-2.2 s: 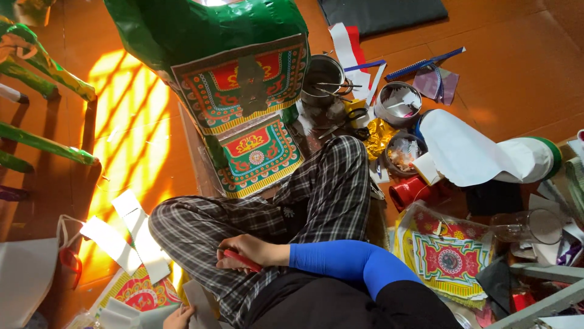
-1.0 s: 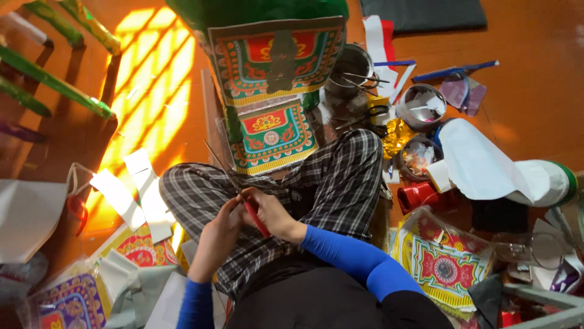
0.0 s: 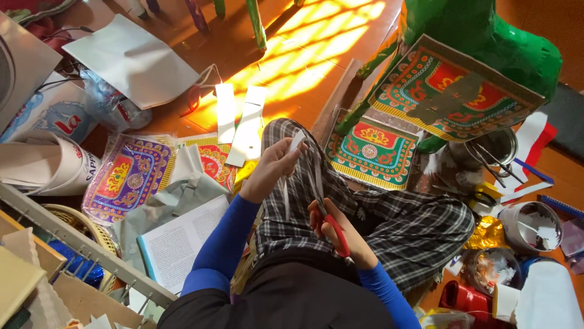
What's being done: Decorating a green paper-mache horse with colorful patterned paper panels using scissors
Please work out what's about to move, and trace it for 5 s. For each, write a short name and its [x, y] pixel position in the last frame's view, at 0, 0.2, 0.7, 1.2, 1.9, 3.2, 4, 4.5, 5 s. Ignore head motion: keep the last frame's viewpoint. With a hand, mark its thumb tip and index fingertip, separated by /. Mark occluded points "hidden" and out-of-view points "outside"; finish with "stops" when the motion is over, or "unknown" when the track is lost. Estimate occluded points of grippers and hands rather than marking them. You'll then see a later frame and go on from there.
red-handled scissors: [324, 210] [326, 208] [340, 193] [381, 187] [332, 215] [328, 201] [336, 206] [337, 201] [343, 202]
white fringed paper strip: [294, 151] [300, 157] [313, 176] [327, 194] [309, 100] [310, 125] [322, 142] [332, 162] [339, 159]
left hand: [299, 148]/[304, 146] [305, 159]/[308, 152] [316, 170]/[312, 178] [301, 205]/[303, 209] [308, 101]/[315, 104] [306, 109]/[320, 116] [312, 109]/[325, 115] [323, 119]/[338, 125] [338, 127]/[336, 132]
right hand: [322, 227]/[308, 212] [345, 219]/[309, 209] [344, 193]/[328, 196] [357, 196]/[367, 179] [317, 213]/[319, 196] [313, 203]/[319, 196] [321, 203]/[328, 198] [324, 195]/[332, 193] [328, 197]/[334, 194]

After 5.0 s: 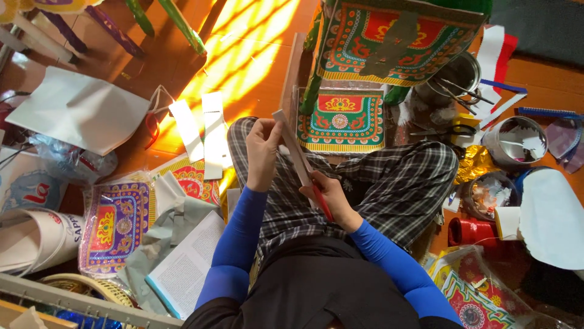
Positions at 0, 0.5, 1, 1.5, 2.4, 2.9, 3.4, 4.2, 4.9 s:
red-handled scissors: [315, 189] [320, 187] [319, 184] [328, 175] [310, 183] [310, 181] [310, 181] [312, 186] [322, 198]
white fringed paper strip: [294, 151] [310, 170] [312, 169] [314, 149] [280, 114] [277, 127] [284, 134] [273, 123] [302, 160]
left hand: [282, 121]/[282, 126] [306, 139]/[303, 142] [307, 146]/[310, 149] [303, 169]/[307, 179] [270, 97]/[288, 99] [252, 94]/[273, 98] [264, 104]/[284, 114] [254, 101]/[272, 115] [277, 103]/[286, 122]
right hand: [299, 190]/[304, 185] [305, 179]/[308, 176] [303, 181]/[308, 175] [318, 172]/[316, 165] [302, 194]/[294, 175] [301, 192]/[297, 176] [297, 186]/[297, 174] [296, 192]/[304, 186] [303, 183]/[309, 186]

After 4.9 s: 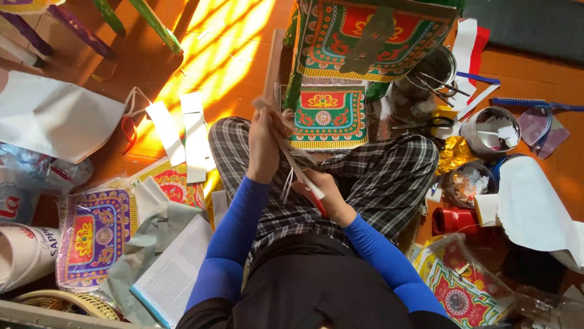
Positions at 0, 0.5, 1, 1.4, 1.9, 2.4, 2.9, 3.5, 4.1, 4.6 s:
red-handled scissors: [314, 196] [312, 187] [312, 185] [314, 184] [316, 187] [373, 223] [390, 289] hidden hidden hidden
white fringed paper strip: [292, 160] [294, 155] [295, 151] [302, 158] [302, 170] [289, 164] [272, 170] [302, 167] [306, 193] [303, 184]
left hand: [264, 103]/[274, 122] [271, 110]/[290, 124] [275, 115]/[276, 117] [289, 128]/[291, 131] [292, 133]/[292, 136] [274, 136]/[278, 135] [276, 142]/[278, 147] [302, 153]/[311, 159] [311, 179]/[322, 169] [308, 170]/[318, 167]
right hand: [294, 183]/[300, 185] [303, 181]/[301, 177] [298, 183]/[300, 177] [297, 176]/[300, 173] [305, 177]/[307, 174] [365, 214]/[360, 206] [392, 291]/[406, 273] outside [312, 170]/[319, 171] [314, 168]/[316, 165]

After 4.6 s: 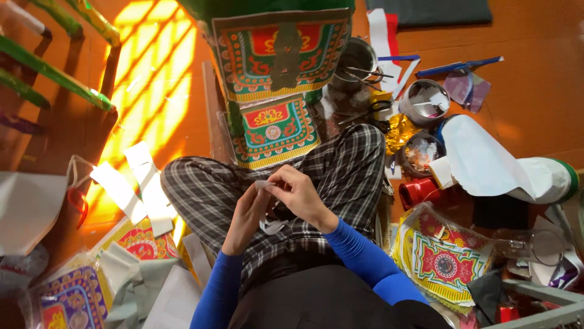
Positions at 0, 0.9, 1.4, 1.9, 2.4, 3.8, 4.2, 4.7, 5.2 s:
white fringed paper strip: [266, 203] [287, 184] [278, 180] [214, 107] [184, 34] [193, 40] stops
narrow white paper strip: hidden [169, 257] [167, 169] hidden hidden hidden [194, 174] stops
green paper-mache horse with patterned panel: [278, 32] [278, 32] [278, 32] [278, 32] [262, 54] [243, 68] stops
left hand: [263, 191]/[273, 184] [162, 212]/[168, 206] [171, 157]/[159, 159] [159, 110]/[114, 78] outside [231, 133]/[231, 119] [339, 229]/[349, 220] [334, 241]/[350, 226] [339, 242]/[353, 226]
right hand: [266, 189]/[268, 185] [300, 187]/[296, 186] [290, 162]/[286, 158] [217, 78]/[220, 73] outside [352, 141]/[357, 140] [422, 238]/[423, 244] [393, 222]/[390, 225] [399, 178]/[402, 176]

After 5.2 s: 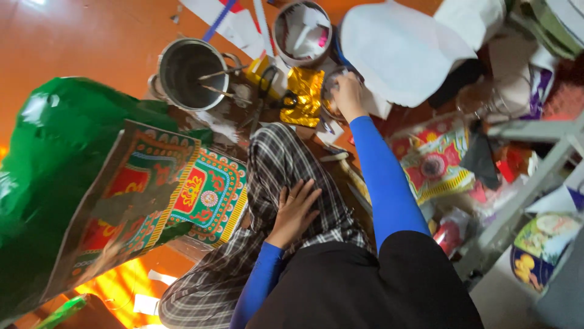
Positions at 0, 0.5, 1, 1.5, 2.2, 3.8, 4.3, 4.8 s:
green paper-mache horse with patterned panel: [73, 183] [73, 183] [73, 183] [73, 183] [73, 183] outside [12, 174] [36, 204]
left hand: [319, 214]/[320, 191] [320, 207]/[319, 187] [245, 160]/[242, 158] [223, 176]/[228, 170] [221, 174]/[223, 168] outside unknown
right hand: [334, 90]/[336, 85] [343, 74]/[342, 70] [249, 156]/[241, 138] [199, 81]/[203, 82] [209, 89]/[199, 86] outside outside [171, 69]/[185, 80]

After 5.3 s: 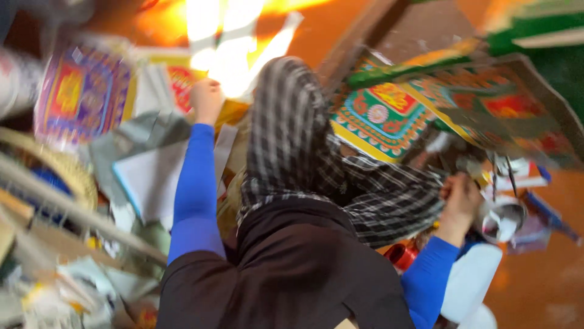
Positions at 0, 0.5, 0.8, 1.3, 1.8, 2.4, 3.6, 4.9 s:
narrow white paper strip: [281, 41] [266, 52] [282, 46] [284, 47] [280, 49] [271, 30] [271, 29] [288, 23]
black-handled scissors: [520, 211] [520, 211] [520, 211] [520, 211] [474, 198] [476, 218] [385, 276] [376, 272]
gold foil sheet: [466, 222] [466, 222] [466, 222] [466, 222] [466, 222] [466, 222] [466, 222] [479, 284]
left hand: [217, 85]/[214, 82] [285, 78]/[285, 64] [296, 75]/[298, 65] [294, 76]/[294, 69] [294, 81]/[293, 74] [293, 62]/[286, 55] [293, 60]/[282, 52] [306, 64]/[300, 56]
right hand: [463, 175]/[453, 178] [424, 178]/[429, 176] [440, 184]/[439, 183] [453, 195]/[459, 188] [433, 188]/[436, 184] [444, 218]/[449, 216] [354, 254]/[348, 265] [454, 287]/[456, 291]

